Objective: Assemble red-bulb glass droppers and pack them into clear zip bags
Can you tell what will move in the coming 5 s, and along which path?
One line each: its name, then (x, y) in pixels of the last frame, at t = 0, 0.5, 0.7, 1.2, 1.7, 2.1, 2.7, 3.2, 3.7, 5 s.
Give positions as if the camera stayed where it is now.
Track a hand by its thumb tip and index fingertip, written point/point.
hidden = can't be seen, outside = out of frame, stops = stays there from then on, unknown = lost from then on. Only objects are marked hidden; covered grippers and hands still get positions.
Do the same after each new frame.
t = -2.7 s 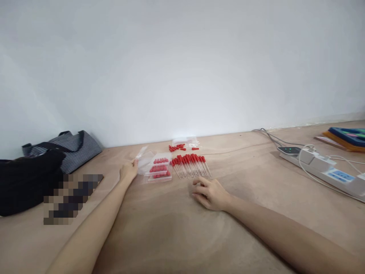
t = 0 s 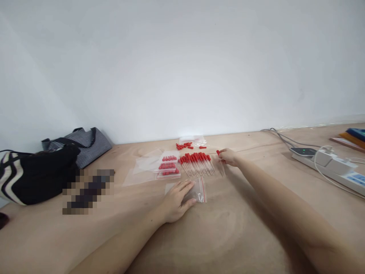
clear zip bag: (187, 192) (188, 192) (188, 192) (190, 194) (192, 196) stops
red-bulb glass dropper: hidden (217, 174) (212, 176) (195, 201) stops
red-bulb glass dropper: hidden hidden hidden hidden hidden hidden hidden (210, 160) (216, 180) (193, 197)
left hand: (195, 200)/(195, 183) (195, 200)/(195, 183) (195, 200)/(194, 181) (203, 204)/(200, 182) (186, 207)/(189, 189) stops

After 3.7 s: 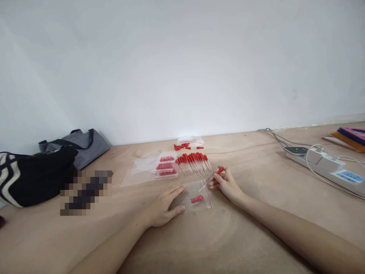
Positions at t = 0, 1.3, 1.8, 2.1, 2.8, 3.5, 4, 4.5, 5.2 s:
red-bulb glass dropper: (212, 179) (190, 196) stops
red-bulb glass dropper: hidden hidden hidden (206, 162) (209, 178) (192, 190) (189, 193) stops
right hand: (213, 173)/(218, 168) (199, 191)/(201, 194) (202, 163)/(204, 163) (203, 160)/(202, 157) (212, 172)/(213, 170) (195, 187)/(198, 187) (203, 178)/(204, 179) unknown

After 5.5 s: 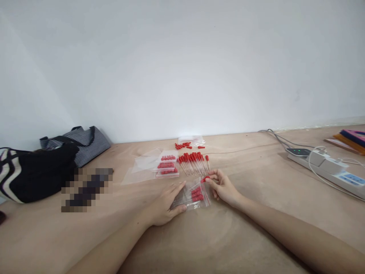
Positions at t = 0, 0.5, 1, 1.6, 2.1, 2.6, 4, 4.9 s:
red-bulb glass dropper: (198, 185) (193, 189) (191, 188) (192, 189) (191, 189) (188, 187) stops
red-bulb glass dropper: (208, 163) (208, 163) (208, 163) (208, 163) (208, 163) (208, 163) hidden (202, 194)
right hand: (205, 179)/(208, 177) (198, 188)/(197, 185) (205, 192)/(200, 186) (207, 193)/(202, 186) (200, 186)/(199, 190) (199, 185)/(201, 190) unknown

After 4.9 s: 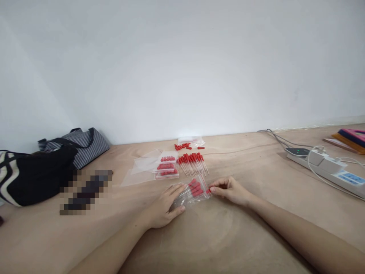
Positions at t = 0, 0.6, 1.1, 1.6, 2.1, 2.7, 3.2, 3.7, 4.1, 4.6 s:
clear zip bag: (189, 194) (189, 195) (188, 195) (186, 192) (181, 194) (185, 189) (183, 192) (184, 193) (181, 193) (180, 193)
red-bulb glass dropper: (202, 195) (194, 198) hidden hidden hidden hidden hidden hidden hidden hidden
left hand: (183, 208)/(187, 186) (184, 208)/(187, 186) (184, 208)/(187, 186) (175, 196)/(184, 191) (178, 207)/(180, 207) (186, 200)/(180, 205) (180, 211)/(181, 207) (175, 204)/(177, 204) (178, 200)/(182, 201) (177, 198)/(176, 202)
right hand: (210, 190)/(209, 191) (206, 195)/(203, 194) (199, 202)/(208, 197) (204, 200)/(199, 184) (197, 200)/(193, 201) (198, 199)/(194, 200) (197, 195)/(197, 196) (196, 195)/(200, 198) (190, 195)/(193, 197) (191, 197)/(195, 200)

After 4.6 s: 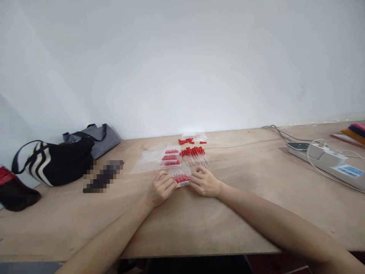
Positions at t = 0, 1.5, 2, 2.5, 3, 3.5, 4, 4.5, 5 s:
clear zip bag: (180, 177) (166, 147) (170, 147) stops
clear zip bag: hidden hidden hidden (153, 157) (172, 164) (185, 178) stops
red-bulb glass dropper: hidden hidden hidden hidden hidden hidden hidden (205, 152) (211, 166)
left hand: (178, 183)/(177, 187) (163, 156)/(163, 151) (163, 147)/(167, 148) (152, 155)/(153, 156) (162, 172)/(166, 169) (194, 191)/(195, 174) stops
right hand: (190, 182)/(194, 187) (208, 177)/(204, 175) (208, 178)/(204, 177) (208, 177)/(204, 177) (209, 175)/(206, 176) (204, 158)/(205, 155) (197, 158)/(197, 156) (204, 153)/(207, 143) (211, 160)/(217, 155)

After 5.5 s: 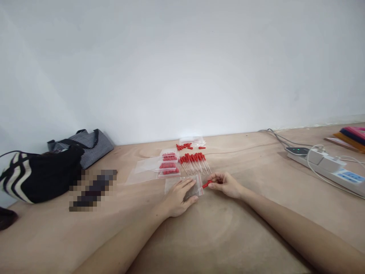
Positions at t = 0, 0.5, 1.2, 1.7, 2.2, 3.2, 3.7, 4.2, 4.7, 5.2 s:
clear zip bag: (184, 187) (187, 188) (186, 189) (186, 191) (187, 191) (190, 193) stops
red-bulb glass dropper: (201, 189) (202, 189) (190, 194) (190, 197) (188, 198) (193, 198) stops
left hand: (198, 199)/(197, 182) (191, 206)/(193, 184) (186, 201)/(191, 190) (178, 208)/(181, 184) (183, 205)/(186, 184) (176, 219)/(182, 192) (177, 225)/(181, 188) unknown
right hand: (208, 186)/(208, 183) (211, 188)/(209, 187) (198, 190)/(198, 191) (200, 194)/(200, 195) (196, 196)/(198, 195) (207, 177)/(208, 177) (204, 164)/(205, 160) unknown

